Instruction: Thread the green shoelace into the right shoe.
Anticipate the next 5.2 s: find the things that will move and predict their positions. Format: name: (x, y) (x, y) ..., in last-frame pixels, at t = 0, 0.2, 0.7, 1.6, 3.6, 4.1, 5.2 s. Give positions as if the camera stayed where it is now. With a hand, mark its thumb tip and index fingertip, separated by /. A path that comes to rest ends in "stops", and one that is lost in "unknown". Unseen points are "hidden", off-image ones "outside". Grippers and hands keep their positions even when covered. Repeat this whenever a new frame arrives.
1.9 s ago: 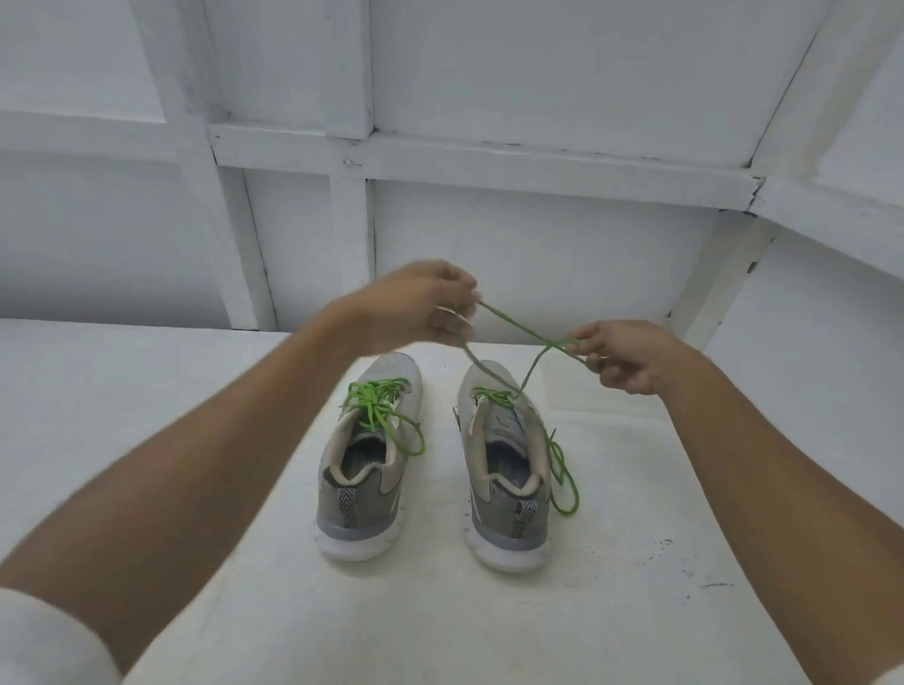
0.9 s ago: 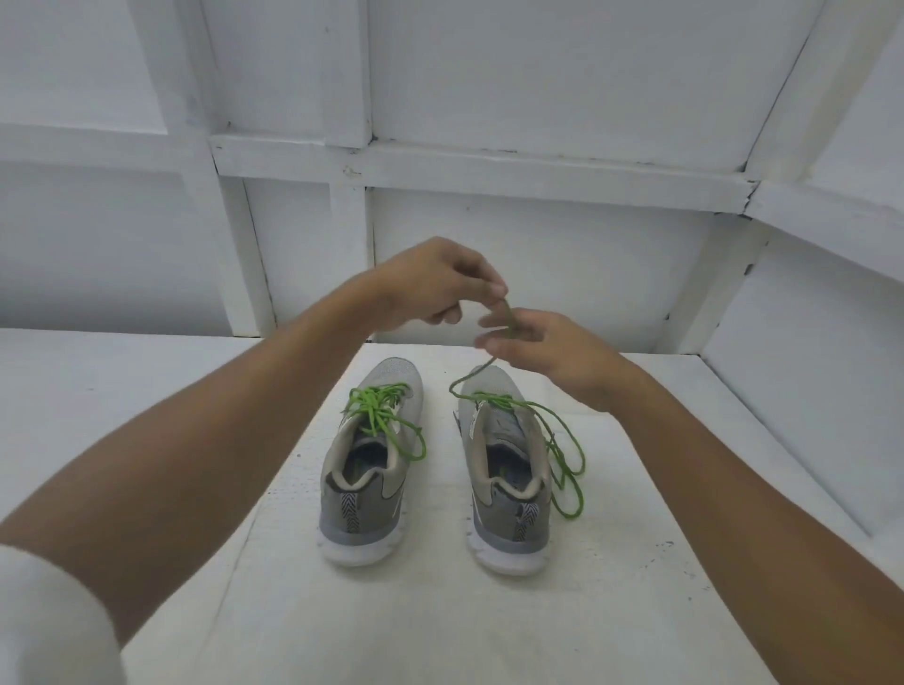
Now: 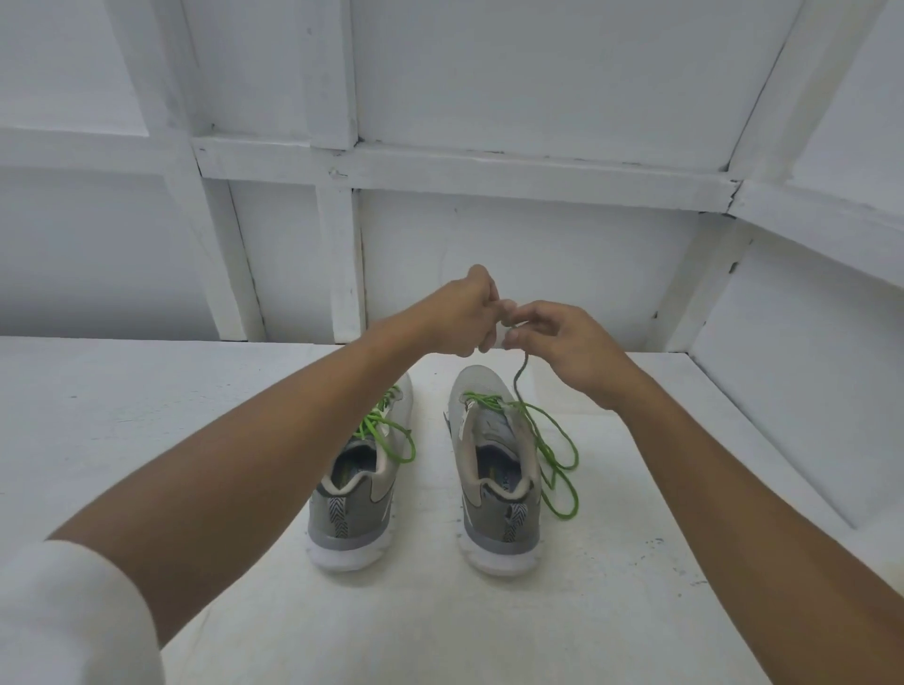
green shoelace: (534, 410) (547, 419) (555, 441) (552, 467) (478, 402) (462, 394) (457, 393)
left hand: (514, 299)/(495, 306) (512, 297)/(488, 312) (480, 398)/(467, 406) (448, 406)/(464, 408) (436, 349)/(430, 346) (377, 268)/(364, 269) (382, 335)/(382, 340)
right hand: (507, 333)/(500, 323) (516, 323)/(509, 330) (497, 370)/(495, 378) (481, 400)/(477, 405) (514, 428)/(527, 439) stops

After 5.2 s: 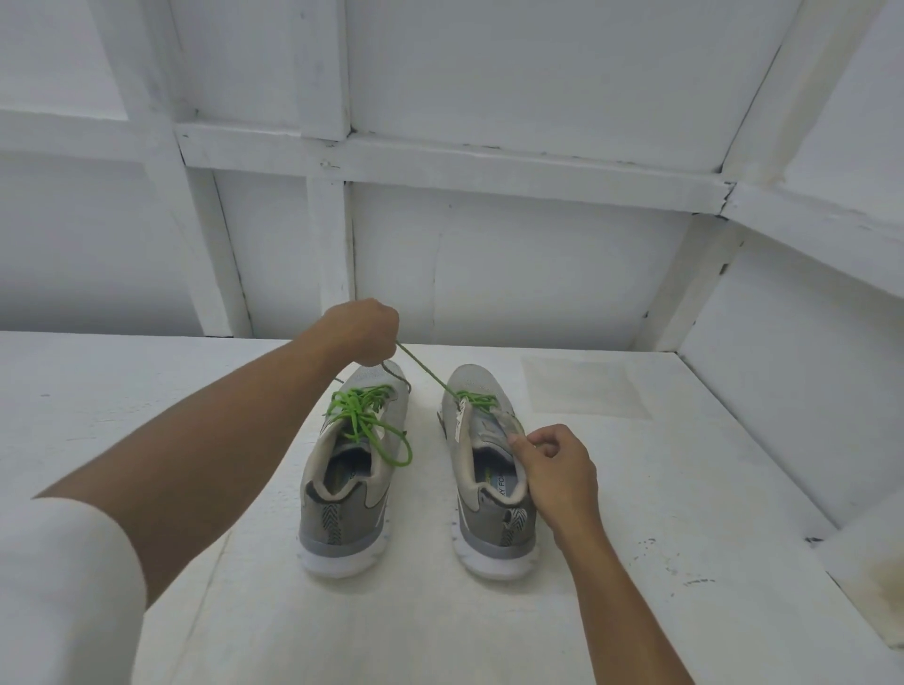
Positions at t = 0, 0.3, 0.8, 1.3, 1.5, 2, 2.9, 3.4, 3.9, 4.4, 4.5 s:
green shoelace: (452, 393) (440, 390) (444, 398) (439, 396) (440, 395) (447, 397) (430, 367) (433, 365) (435, 395) (546, 463) (547, 463)
left hand: (376, 333)/(376, 338) (363, 318)/(372, 321) (485, 274)/(489, 283) (433, 213)/(444, 206) (429, 207)/(439, 209) (462, 329)/(477, 333) (498, 406)/(505, 405) (497, 408)/(505, 407) (508, 403)/(502, 381) (497, 405)/(496, 381) (493, 401)/(481, 380)
right hand: (516, 430)/(527, 444) (514, 431)/(524, 443) (517, 429)/(527, 440) (510, 427)/(520, 436) (503, 417)/(513, 429) (498, 411)/(509, 422) (519, 425)/(513, 426) (522, 427)/(515, 428) (518, 422)/(509, 429) (520, 408)/(510, 416) (522, 404)/(516, 413)

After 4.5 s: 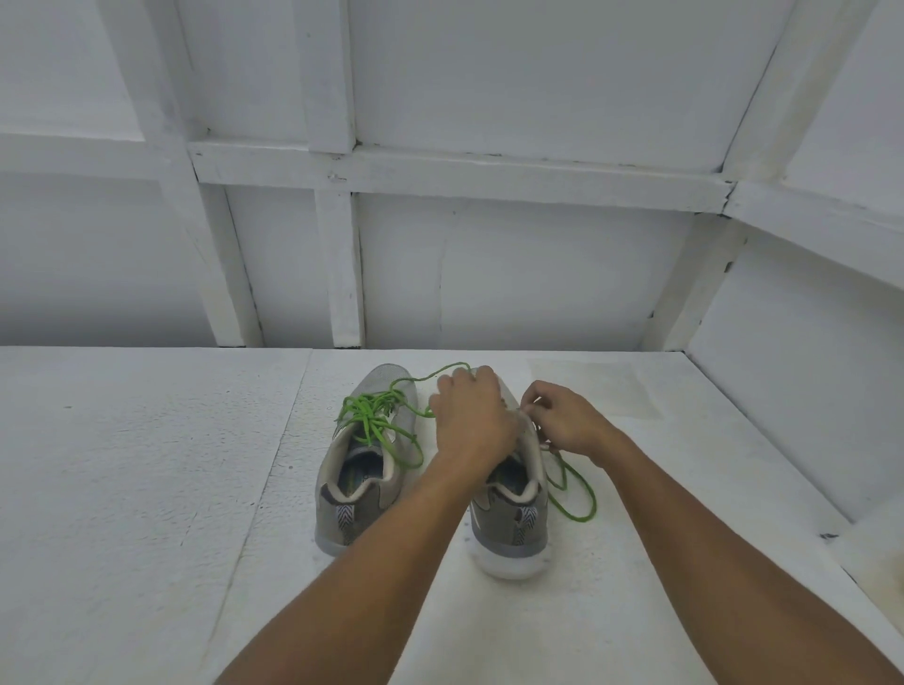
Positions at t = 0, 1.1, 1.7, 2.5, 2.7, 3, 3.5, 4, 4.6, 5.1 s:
green shoelace: (557, 463) (528, 405) (531, 402) (561, 436) (572, 455) (566, 456) (542, 409) (533, 409) (555, 426) (560, 429)
left hand: (502, 403)/(489, 382) (463, 407)/(472, 409) (463, 408)/(469, 409) (507, 382)/(520, 373) (521, 395)/(529, 394) (518, 402)/(531, 396) (530, 308)/(535, 303) (566, 333)/(580, 318) (611, 517)/(618, 505) (481, 406)/(480, 400)
right hand: (531, 405)/(525, 415) (642, 299)/(647, 305) (575, 367)/(584, 385) (579, 406)/(580, 417) (577, 428)/(581, 439) (575, 439)/(574, 453) (573, 389)/(560, 395) (556, 344)/(556, 355) (584, 291)/(576, 297) (529, 322)/(522, 324)

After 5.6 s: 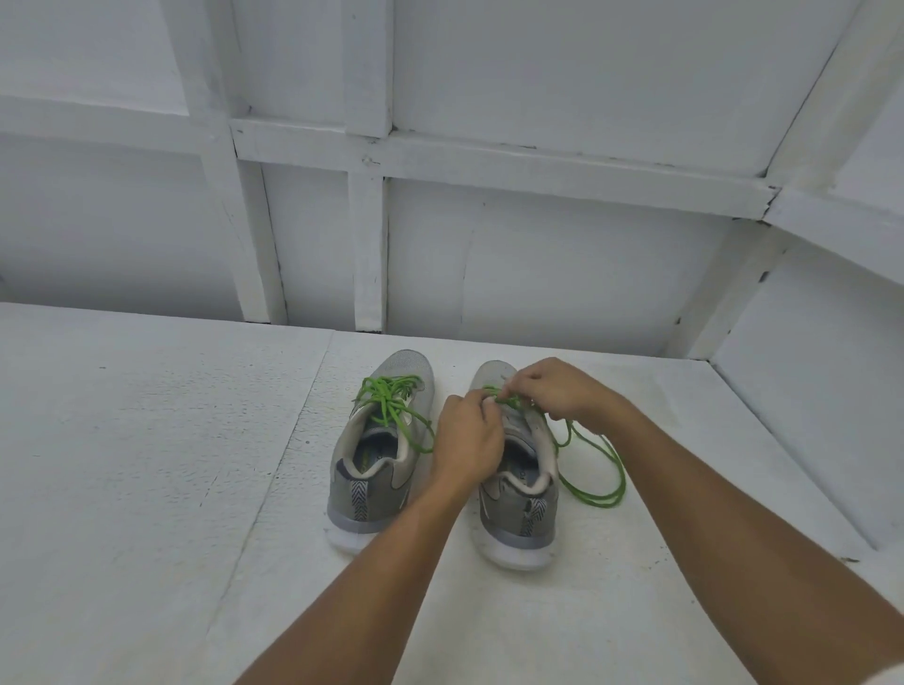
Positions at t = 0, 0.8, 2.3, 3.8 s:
green shoelace: (582, 446) (576, 487) (480, 389) (497, 392)
left hand: (487, 396)/(493, 400) (464, 404)/(473, 426) (336, 223)/(339, 212) (460, 357)/(455, 356)
right hand: (508, 383)/(502, 403) (504, 404)/(511, 420) (529, 419)/(554, 411) (540, 426)/(552, 434)

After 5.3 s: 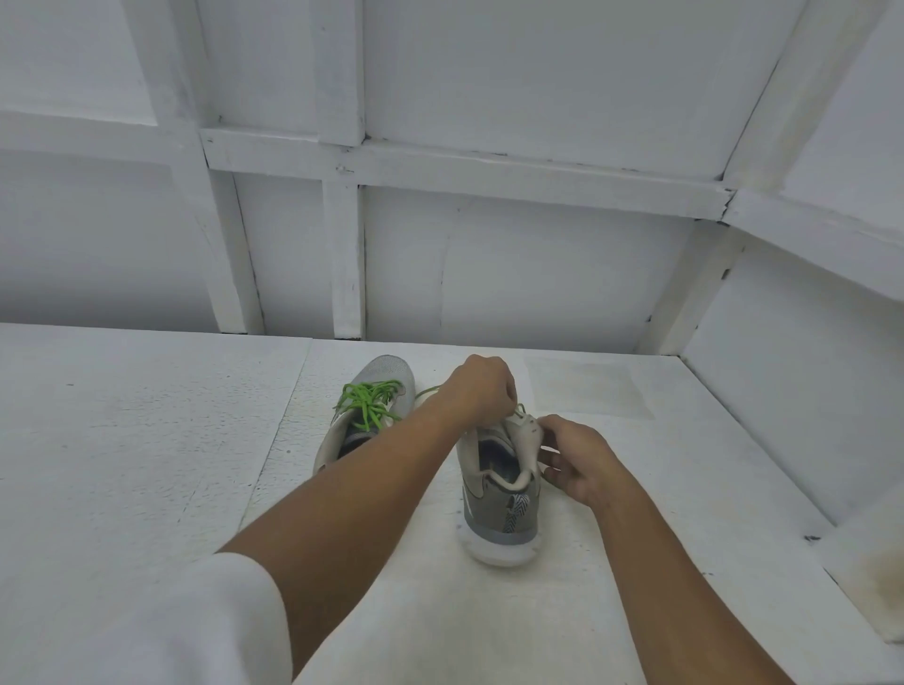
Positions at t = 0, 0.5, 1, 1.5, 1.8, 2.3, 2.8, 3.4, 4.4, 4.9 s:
green shoelace: (429, 391) (434, 388) (442, 383) (540, 443) (529, 403) (540, 441) (534, 401) (555, 432) (560, 425) (617, 433)
left hand: (501, 399)/(511, 405) (505, 402)/(511, 406) (509, 406)/(518, 407) (489, 406)/(497, 387) (479, 410)/(468, 409) (476, 411)/(466, 416) (477, 407)/(471, 405) (529, 397)/(531, 375) (562, 362)/(565, 351) (591, 509)/(598, 503)
right hand: (539, 428)/(527, 430) (540, 427)/(526, 431) (539, 426)/(524, 429) (526, 413)/(519, 416) (596, 352)/(587, 345) (524, 407)/(523, 412) (649, 338)/(649, 335) (580, 391)/(576, 396) (584, 341)/(574, 338) (611, 267)/(602, 270)

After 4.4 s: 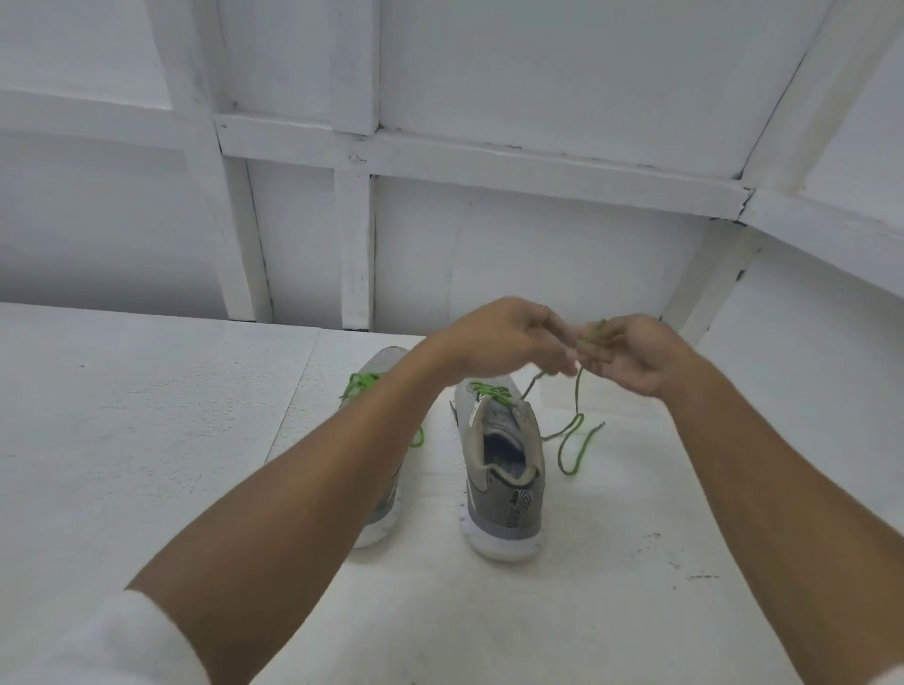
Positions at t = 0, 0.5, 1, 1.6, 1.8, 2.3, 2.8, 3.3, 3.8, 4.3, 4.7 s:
green shoelace: (568, 421) (626, 431) (555, 419) (555, 453) (558, 457) (557, 458) (555, 456) (477, 387) (471, 387) (475, 386) (469, 380)
left hand: (572, 356)/(575, 346) (597, 506)/(604, 500) (493, 398)/(488, 390) (455, 399)/(471, 421) (450, 401)/(467, 411) (447, 402)/(463, 411) (448, 403)/(464, 409) (467, 404)/(484, 407) (342, 228)/(353, 223) (438, 350)/(433, 351) (399, 254)/(408, 267)
right hand: (594, 338)/(584, 334) (624, 263)/(615, 266) (531, 318)/(523, 324) (489, 388)/(482, 397) (490, 392)/(484, 399) (487, 395)/(484, 403) (481, 397)/(481, 405) (483, 390)/(480, 398) (519, 406)/(540, 384) (524, 421)/(534, 429) (524, 425)/(533, 428)

